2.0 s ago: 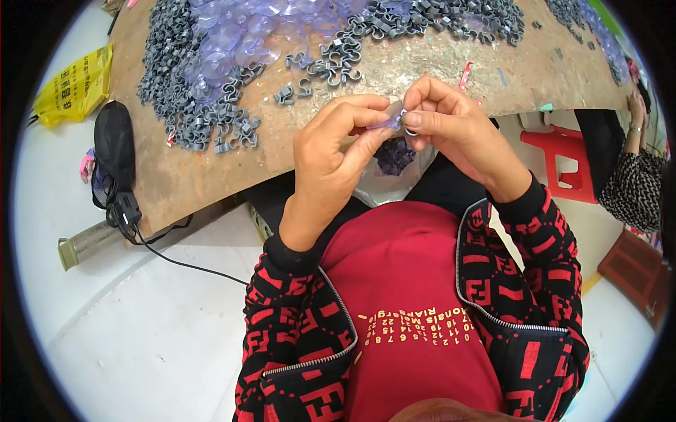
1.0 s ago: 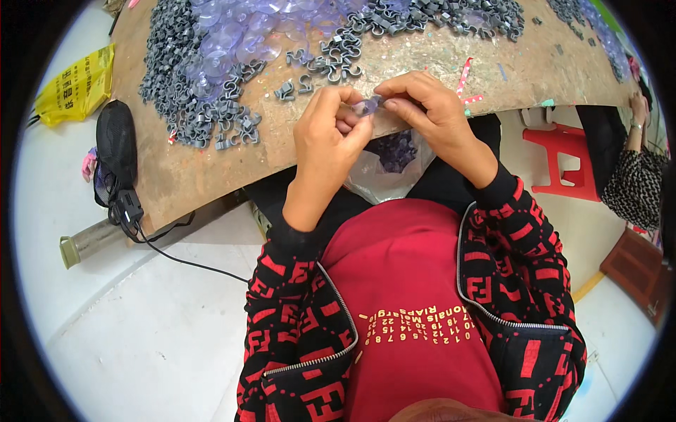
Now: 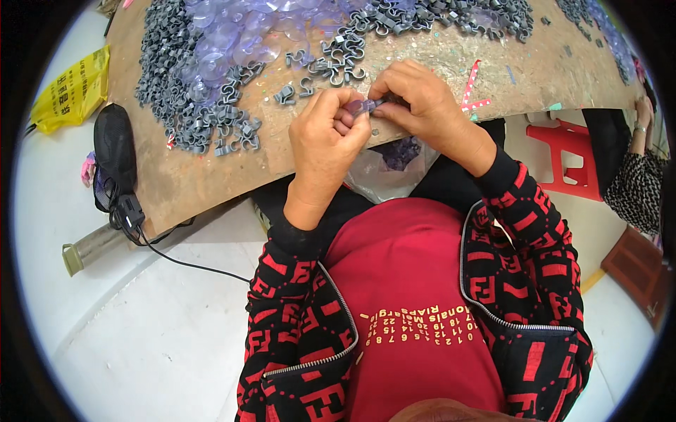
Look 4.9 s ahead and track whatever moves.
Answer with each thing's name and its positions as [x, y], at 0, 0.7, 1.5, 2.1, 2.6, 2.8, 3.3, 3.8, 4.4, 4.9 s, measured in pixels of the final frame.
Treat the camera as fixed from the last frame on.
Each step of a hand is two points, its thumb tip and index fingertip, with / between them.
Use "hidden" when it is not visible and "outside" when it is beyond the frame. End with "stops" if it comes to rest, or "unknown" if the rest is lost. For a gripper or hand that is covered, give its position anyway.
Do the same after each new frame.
translucent purple suction cup: [359, 108] [356, 111] [363, 115] [363, 110] [408, 166] hidden hidden hidden hidden hidden
gray plastic clip: [375, 104] [369, 107] [375, 111] [373, 106] [420, 161] hidden hidden hidden hidden hidden
translucent purple suction cup: hidden hidden hidden hidden hidden hidden hidden hidden [375, 75] [380, 100]
gray plastic clip: hidden hidden hidden hidden hidden hidden [361, 74] [383, 54] [403, 90] [404, 109]
left hand: [361, 116]/[354, 99] [359, 118]/[359, 100] [357, 121]/[360, 111] [360, 117]/[361, 104] [403, 175]/[406, 149] [399, 168]/[395, 138] [304, 52]/[301, 40] [313, 47]/[307, 44] [361, 94]/[368, 86] [396, 116]/[381, 111]
right hand: [380, 108]/[381, 94] [384, 104]/[382, 97] [388, 105]/[389, 99] [381, 106]/[382, 94] [399, 105]/[389, 94] [400, 102]/[393, 95] [365, 80]/[365, 68] [384, 58]/[383, 53] [420, 96]/[406, 79] [421, 109]/[408, 96]

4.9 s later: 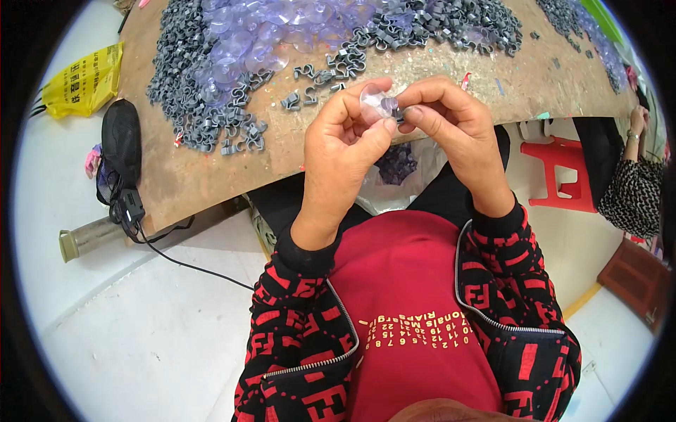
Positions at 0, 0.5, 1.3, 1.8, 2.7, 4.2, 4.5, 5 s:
translucent purple suction cup: [377, 104] [382, 112] [385, 114] [385, 115] [389, 113] stops
left hand: [391, 119]/[377, 114] [392, 131]/[372, 84] [384, 124]/[379, 99] [379, 127]/[380, 103] [376, 118]/[388, 103] [387, 117]/[390, 107] stops
right hand: [413, 113]/[402, 102] [421, 122]/[407, 105] [415, 119]/[395, 99] [414, 120]/[396, 104] [404, 114]/[408, 107] [409, 119]/[405, 106] [408, 118]/[408, 110] [408, 117]/[414, 113]

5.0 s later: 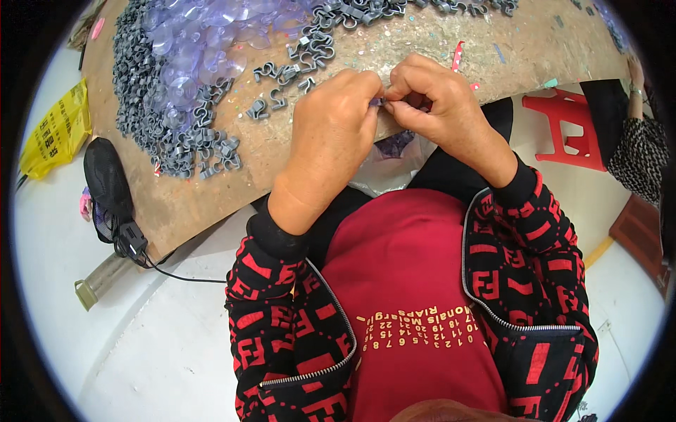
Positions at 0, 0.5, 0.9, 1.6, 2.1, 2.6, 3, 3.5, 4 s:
translucent purple suction cup: [375, 101] [371, 103] [372, 101] [374, 102] [376, 102] [374, 99] [375, 99] [379, 120] [386, 159]
gray plastic clip: [382, 101] [381, 101] [383, 100] [384, 100] [385, 101] [385, 99] [386, 98] [397, 123] [389, 147]
left hand: [369, 106]/[372, 97] [371, 111]/[372, 97] [370, 106]/[371, 87] [379, 108]/[381, 99] [376, 106]/[373, 97] [375, 99]/[374, 89] [380, 105]/[378, 94] [374, 131]/[370, 96] [381, 168]/[374, 143]
right hand: [394, 102]/[400, 97] [393, 103]/[399, 95] [397, 104]/[398, 93] [399, 105]/[400, 96] [395, 103]/[397, 92] [394, 97]/[394, 87] [393, 98]/[391, 89] [411, 128]/[398, 107] [412, 141]/[403, 131]

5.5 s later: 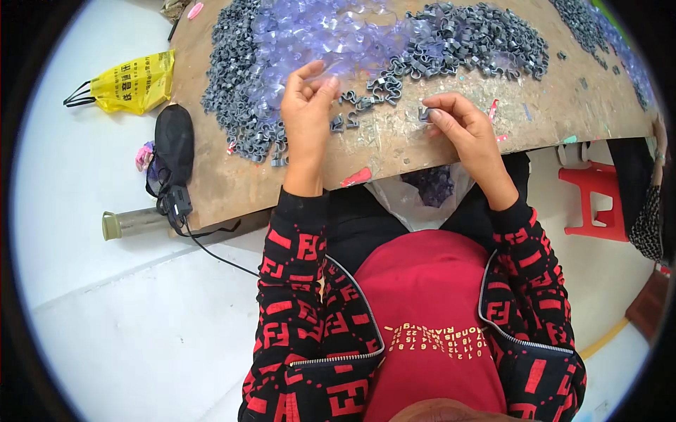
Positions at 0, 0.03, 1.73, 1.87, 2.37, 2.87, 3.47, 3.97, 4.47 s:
translucent purple suction cup: [322, 82] [327, 81] [426, 143] [427, 146] [425, 147] [424, 146] [410, 143] [410, 147] [414, 152]
gray plastic clip: [425, 114] [426, 115] [446, 135] [443, 138] [442, 137] [436, 139] [428, 135] [423, 138] [436, 140]
left hand: [335, 81]/[322, 65] [343, 84]/[330, 65] [405, 143]/[412, 130] [410, 144]/[413, 130] [411, 145]/[411, 132] [413, 144]/[414, 134] [413, 150]/[411, 131] [406, 148]/[409, 136] [412, 150]/[412, 140]
right hand: [434, 117]/[424, 103] [433, 118]/[423, 102] [455, 140]/[444, 129] [452, 145]/[442, 133] [446, 145]/[440, 131] [440, 147]/[440, 132] [436, 142]/[432, 133] [430, 146]/[427, 130] [443, 147]/[436, 126]

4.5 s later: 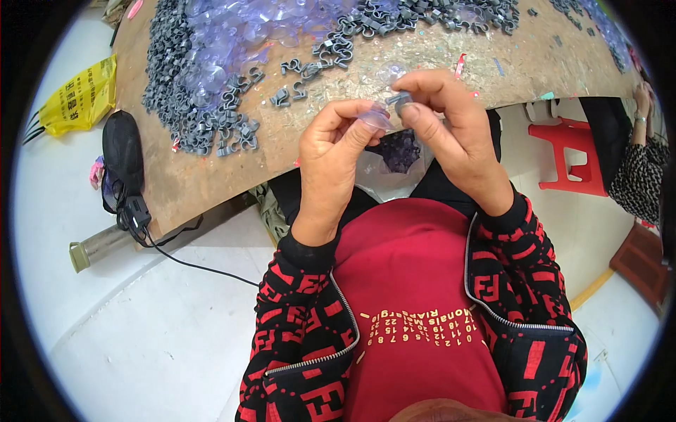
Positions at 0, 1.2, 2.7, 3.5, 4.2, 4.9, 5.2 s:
gray plastic clip: [400, 102] [392, 113] [395, 125] [383, 105] [402, 97] [393, 117] [393, 121]
left hand: [372, 117]/[372, 105] [370, 124]/[368, 106] [368, 126]/[375, 123] [363, 111]/[368, 120] [367, 116]/[375, 119] stops
right hand: [409, 109]/[399, 86] [401, 120]/[394, 99] [410, 113]/[392, 114] [395, 105]/[381, 95] [413, 94]/[399, 91] [410, 107]/[392, 111] [407, 117]/[394, 115]

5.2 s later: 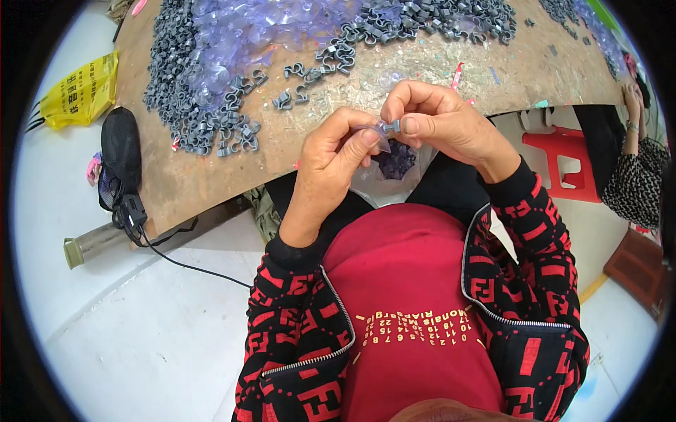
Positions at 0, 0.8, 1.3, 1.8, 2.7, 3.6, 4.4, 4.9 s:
translucent purple suction cup: [377, 135] [390, 163] [373, 132] [366, 120] [372, 119] hidden hidden hidden
gray plastic clip: [392, 127] [404, 156] [387, 134] [374, 105] [377, 111] hidden hidden hidden
left hand: [373, 130]/[376, 129] [384, 155]/[386, 153] [373, 134]/[374, 134] [358, 116]/[364, 111] [361, 116]/[367, 109] [347, 135]/[355, 116] [292, 97]/[291, 85] [320, 99]/[315, 88]
right hand: [405, 122]/[393, 120] [412, 163]/[419, 147] [389, 146]/[400, 132] [387, 102]/[380, 94] [386, 106]/[387, 101] [402, 86]/[402, 87] [419, 59]/[412, 57] [428, 51]/[421, 49]

